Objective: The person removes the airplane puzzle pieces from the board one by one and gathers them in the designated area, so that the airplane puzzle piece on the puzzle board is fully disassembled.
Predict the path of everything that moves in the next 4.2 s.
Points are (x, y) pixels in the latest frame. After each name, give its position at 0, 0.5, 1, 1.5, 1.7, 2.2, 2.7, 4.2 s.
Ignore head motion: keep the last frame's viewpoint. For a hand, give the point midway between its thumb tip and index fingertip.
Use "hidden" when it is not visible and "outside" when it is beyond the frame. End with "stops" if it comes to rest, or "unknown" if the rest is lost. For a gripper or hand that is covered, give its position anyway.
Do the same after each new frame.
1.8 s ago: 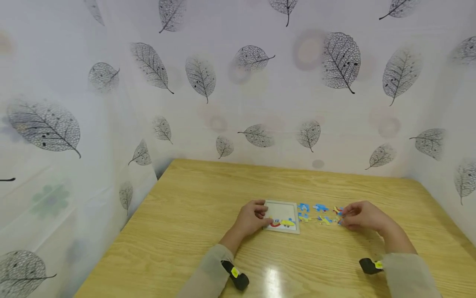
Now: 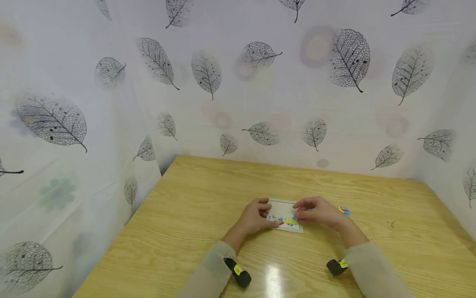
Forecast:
white puzzle piece with red patch: (274, 221) (274, 221) (274, 221) (275, 219) (275, 218) (277, 220) (284, 219) (309, 227)
right hand: (295, 213) (282, 214) (275, 215) (277, 215) (277, 213) (280, 213) (287, 214) (311, 227)

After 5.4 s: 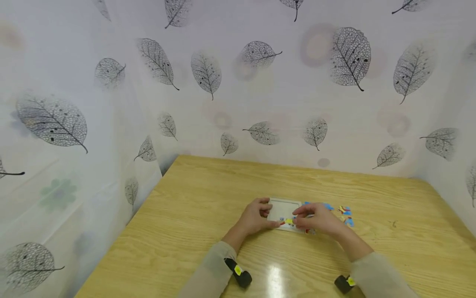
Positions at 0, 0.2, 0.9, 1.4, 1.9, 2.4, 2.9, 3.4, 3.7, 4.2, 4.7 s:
white, yellow and red puzzle piece: (287, 223) (287, 223) (286, 222) (284, 222) (292, 221) (304, 220) (316, 224) (329, 228) (330, 230) (330, 234) (330, 234)
right hand: (294, 218) (289, 219) (288, 220) (290, 219) (296, 218) (309, 220) (319, 224) (331, 229) (331, 231) (329, 229) (302, 221)

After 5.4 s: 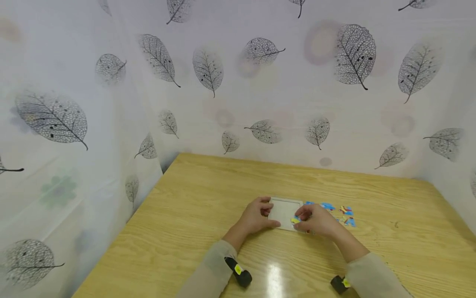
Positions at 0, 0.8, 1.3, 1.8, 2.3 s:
white, yellow and blue corner puzzle piece: (296, 222) (299, 220) (311, 220) (325, 222) (343, 227)
right hand: (295, 223) (301, 216) (313, 217) (329, 221) (346, 227)

